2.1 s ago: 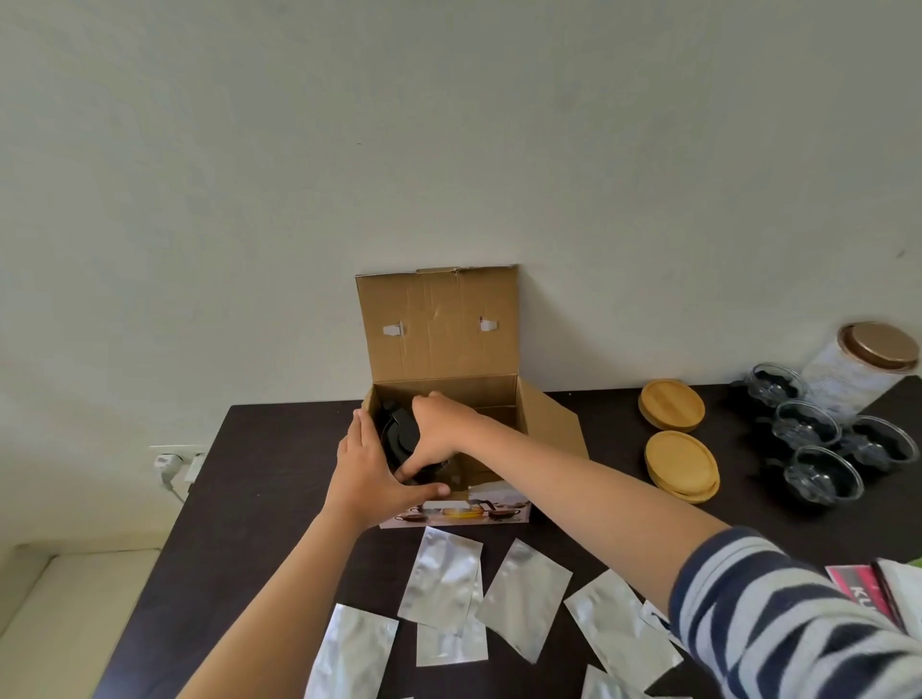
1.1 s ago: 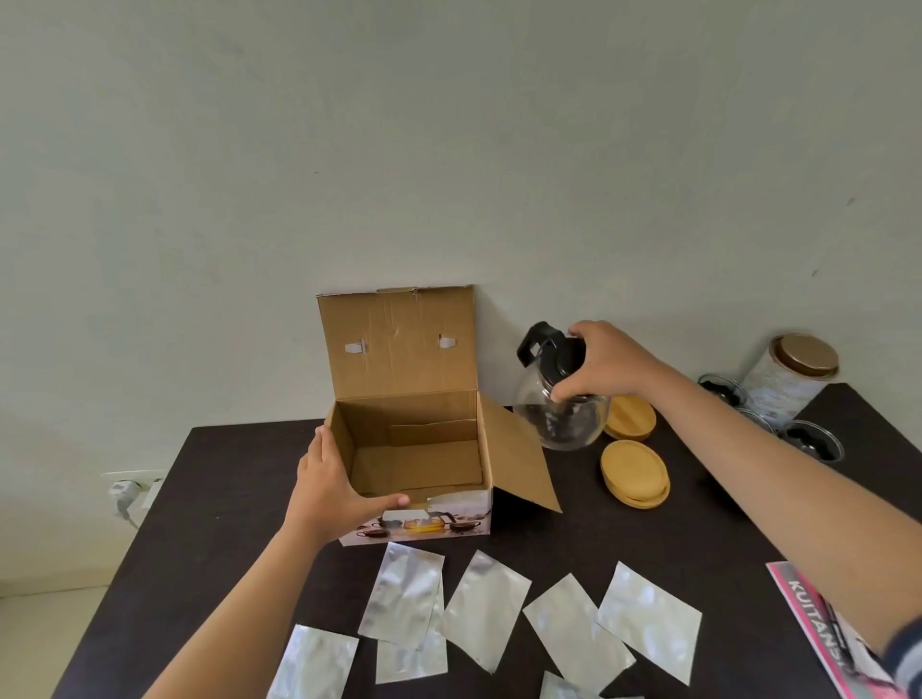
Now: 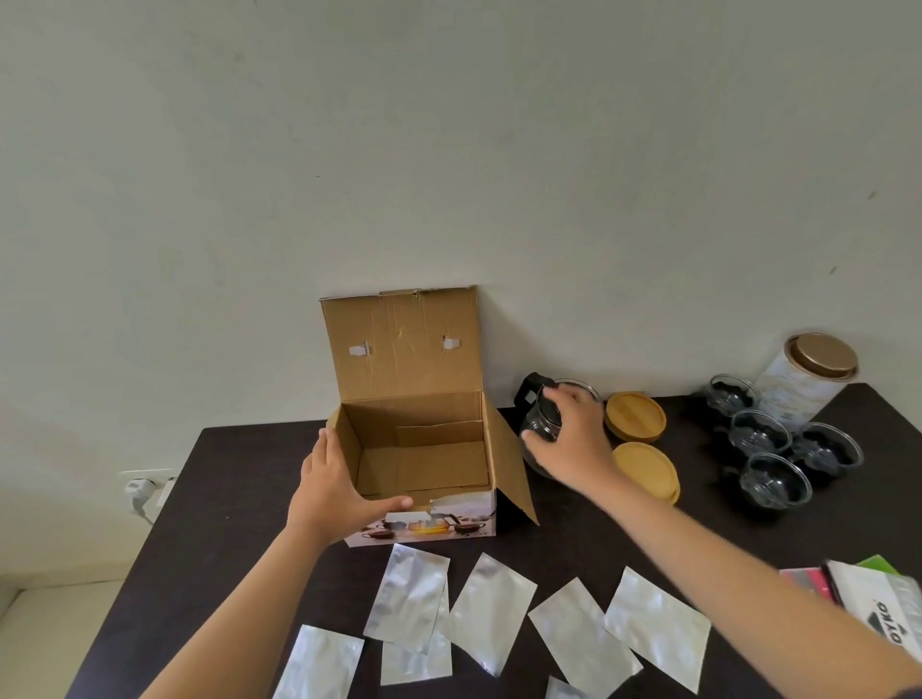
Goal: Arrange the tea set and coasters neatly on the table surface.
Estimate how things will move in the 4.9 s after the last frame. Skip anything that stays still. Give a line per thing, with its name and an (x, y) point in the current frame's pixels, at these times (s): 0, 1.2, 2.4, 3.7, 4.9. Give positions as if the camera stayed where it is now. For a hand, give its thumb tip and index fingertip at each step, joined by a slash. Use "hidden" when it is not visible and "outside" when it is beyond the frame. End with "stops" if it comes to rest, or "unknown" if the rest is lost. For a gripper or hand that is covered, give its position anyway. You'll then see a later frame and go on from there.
red cardboard box: (421, 454) (349, 466) (348, 458) (339, 468) (349, 469)
left hand: (413, 498)/(334, 423) (331, 500)/(278, 456) (324, 516)/(291, 458) (290, 494)/(262, 462) (293, 491)/(280, 462)
right hand: (522, 430)/(548, 384) (440, 478)/(467, 464) (400, 361)/(441, 337) (388, 479)/(405, 443) (368, 504)/(379, 476)

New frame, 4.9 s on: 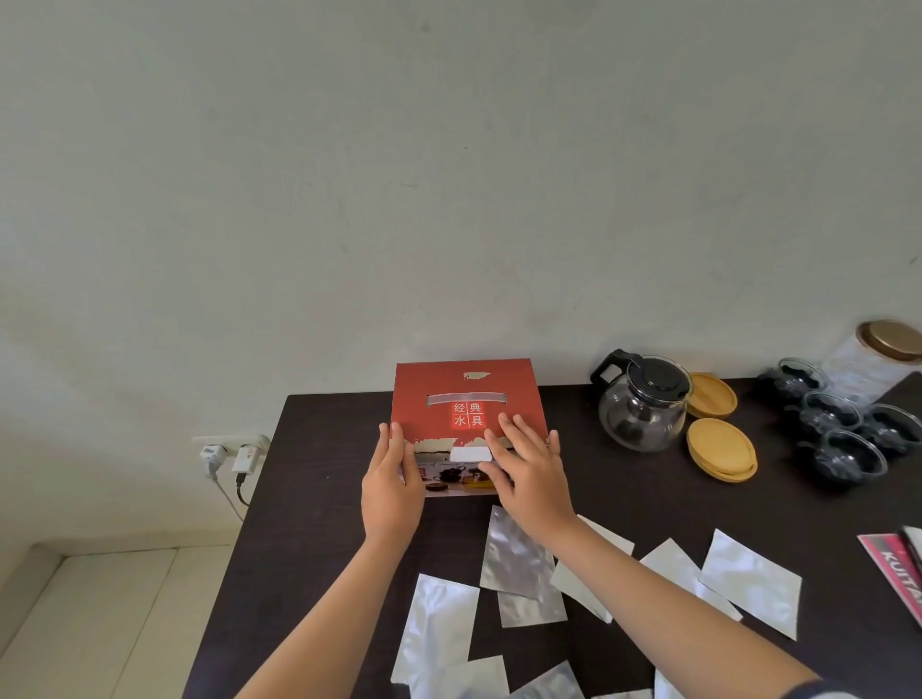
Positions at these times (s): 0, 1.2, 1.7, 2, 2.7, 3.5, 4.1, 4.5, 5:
red cardboard box: (467, 428) (467, 426) (467, 425) (467, 425) (486, 398) (478, 395) stops
round bamboo coaster: (712, 393) (712, 393) (712, 393) (712, 393) (712, 393) (712, 393) (712, 393) (703, 388) (687, 390)
left hand: (411, 448)/(394, 421) (411, 448)/(394, 422) (412, 449)/(395, 423) (411, 449)/(396, 422) (437, 414)/(422, 391) (542, 461)/(526, 429) (687, 473)/(610, 445) (675, 474)/(601, 458) (676, 472)/(602, 452)
right hand: (485, 461)/(486, 437) (487, 473)/(472, 449) (486, 462)/(490, 432) (482, 452)/(547, 403) (505, 417)/(562, 377) (615, 471)/(633, 436) (722, 433)/(736, 409) (687, 406)/(718, 375) (665, 411)/(693, 381)

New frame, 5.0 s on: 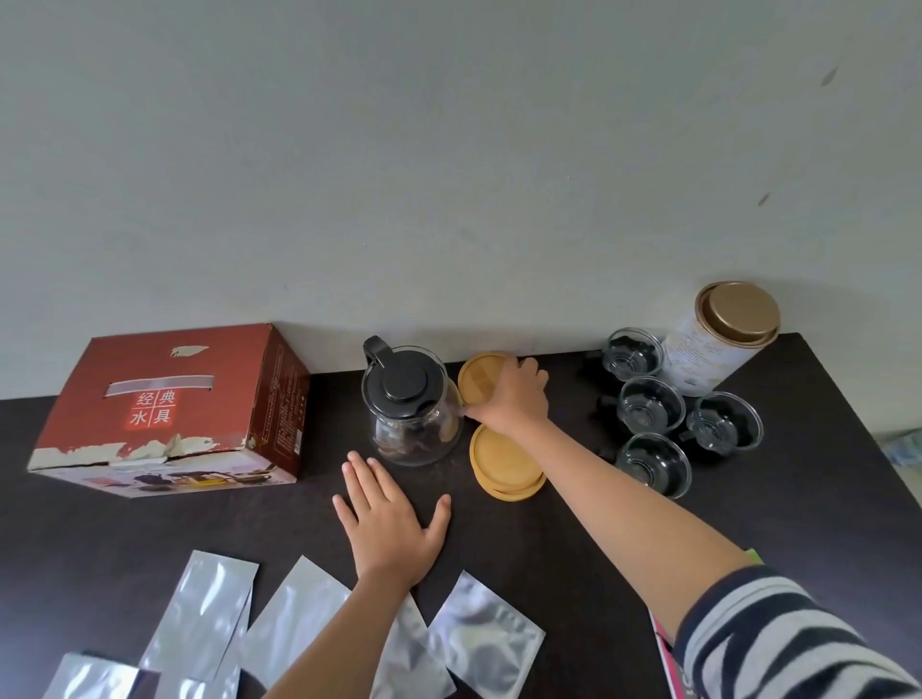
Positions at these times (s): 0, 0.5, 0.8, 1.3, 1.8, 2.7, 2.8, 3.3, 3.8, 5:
round bamboo coaster: (491, 378) (539, 367) (555, 380) (554, 381) (554, 390) stops
round bamboo coaster: (506, 455) (506, 455) (506, 455) (506, 455) (502, 456) (569, 450) (559, 454) (551, 457) stops
round bamboo coaster: (509, 468) (509, 468) (509, 468) (509, 468) (509, 468) (496, 469) (487, 472) stops
glass cup with black handle: (631, 356) (631, 356) (631, 356) (631, 356) (631, 356) (631, 356) (631, 356) (631, 356) (629, 355) (496, 375)
right hand: (456, 408)/(507, 362) (524, 400)/(553, 350) (537, 410)/(563, 364) (528, 398)/(546, 385) (491, 500)/(500, 418) (574, 483)/(562, 404) (570, 486)/(557, 412) (557, 505)/(549, 414) (590, 372)/(623, 342) (482, 396)/(499, 340)

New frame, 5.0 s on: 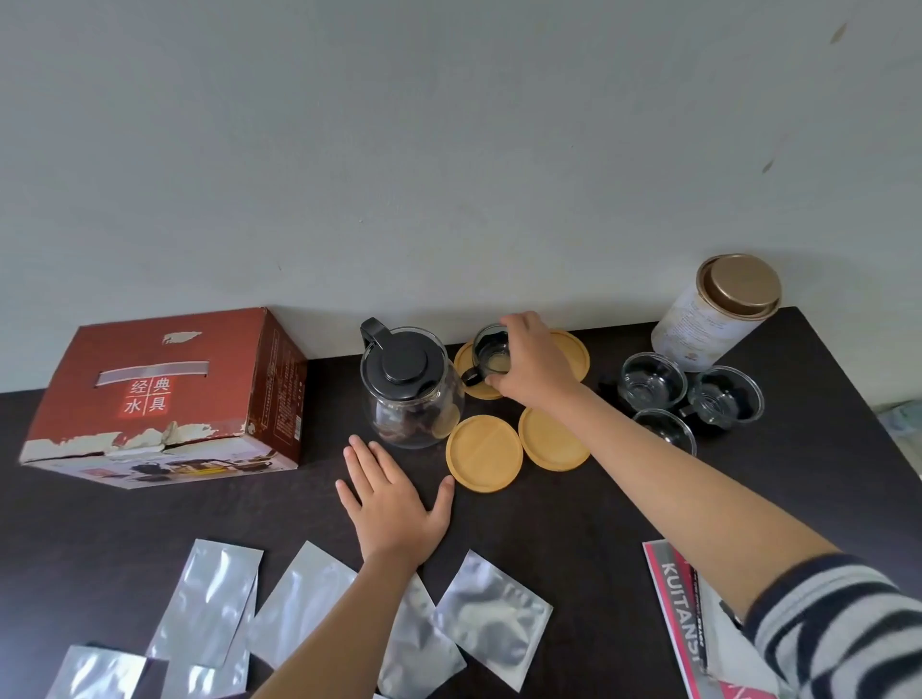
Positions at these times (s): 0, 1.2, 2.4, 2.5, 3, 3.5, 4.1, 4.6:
glass cup with black handle: (650, 383) (646, 376) (565, 345) stops
glass cup with black handle: (663, 434) (663, 434) (663, 434) (663, 434) (654, 442) (582, 420) (485, 442) (486, 438)
right hand: (484, 376)/(500, 319) (620, 390)/(651, 355) (572, 391)/(592, 326) (594, 419)/(615, 349) (628, 463)/(660, 399) (580, 449)/(584, 372) (491, 466)/(472, 389) (629, 408)/(656, 356)

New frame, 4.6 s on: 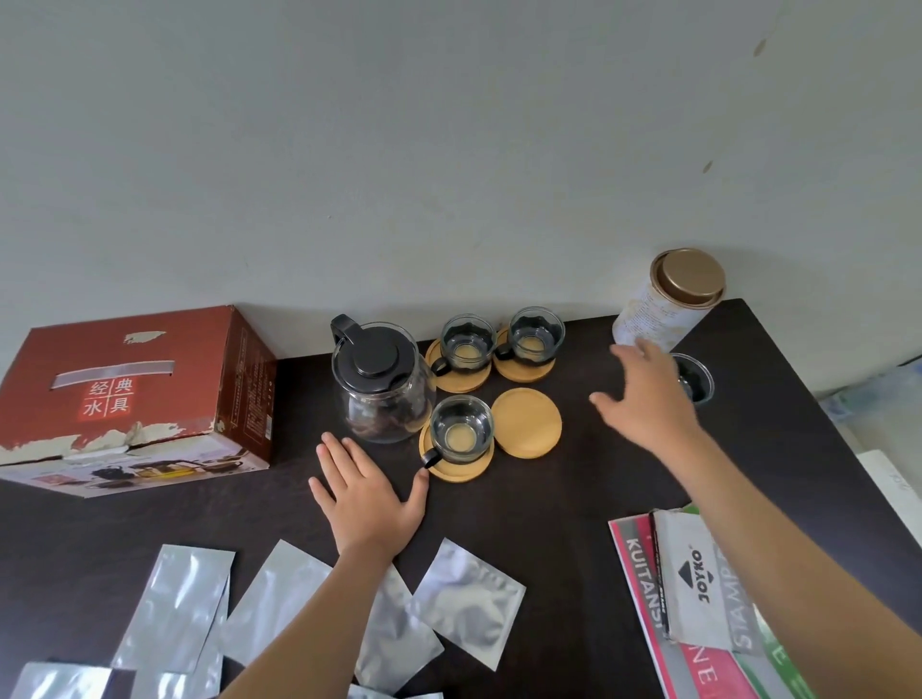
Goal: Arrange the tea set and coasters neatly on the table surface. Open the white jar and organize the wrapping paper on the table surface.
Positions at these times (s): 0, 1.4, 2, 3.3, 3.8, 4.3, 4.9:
glass cup with black handle: (686, 382) (556, 393) (531, 411) (536, 419) stops
bronze jar lid: (689, 277) (689, 277) (689, 277) (689, 277) (689, 277) (694, 275) (667, 281)
left hand: (422, 467)/(347, 444) (424, 468)/(348, 442) (422, 468)/(344, 441) (422, 468)/(342, 441) (500, 459)/(457, 416) (692, 341)/(624, 287) (678, 337)/(632, 294)
right hand: (593, 394)/(617, 345) (527, 401)/(569, 355) (501, 460)/(554, 373) (535, 453)/(572, 388) (614, 414)/(648, 353) (703, 296)/(719, 255) (669, 296)/(687, 253)

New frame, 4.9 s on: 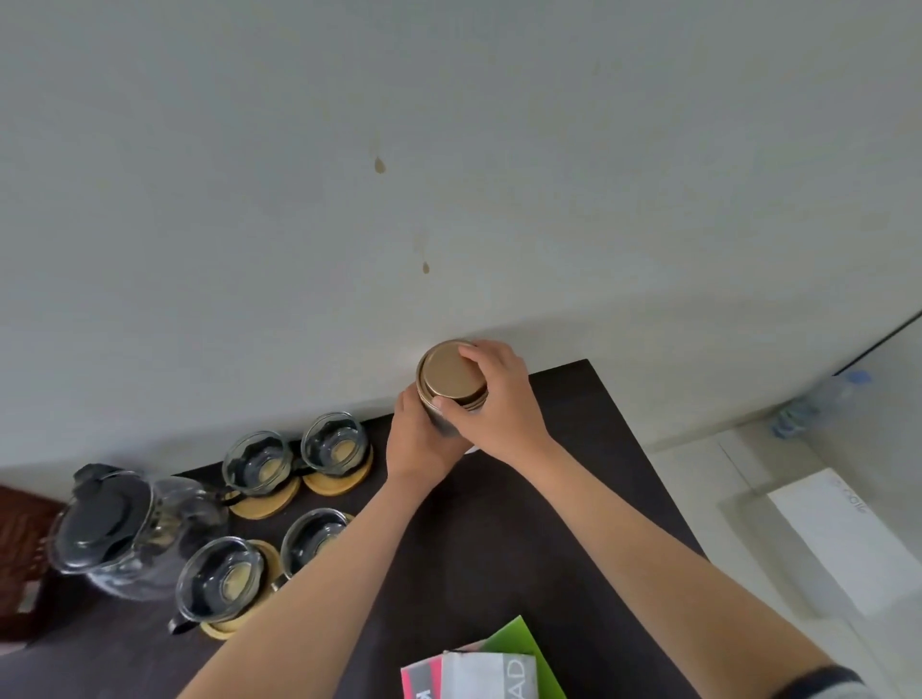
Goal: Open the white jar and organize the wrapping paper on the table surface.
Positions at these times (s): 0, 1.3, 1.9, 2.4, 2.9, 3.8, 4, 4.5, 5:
bronze jar lid: (452, 373) (453, 507) stops
left hand: (479, 430)/(433, 385) (457, 444)/(405, 394) (362, 609)/(308, 554) outside outside outside outside outside outside
right hand: (437, 397)/(458, 345) (434, 537)/(464, 474) (390, 636)/(408, 567) outside outside outside outside outside outside

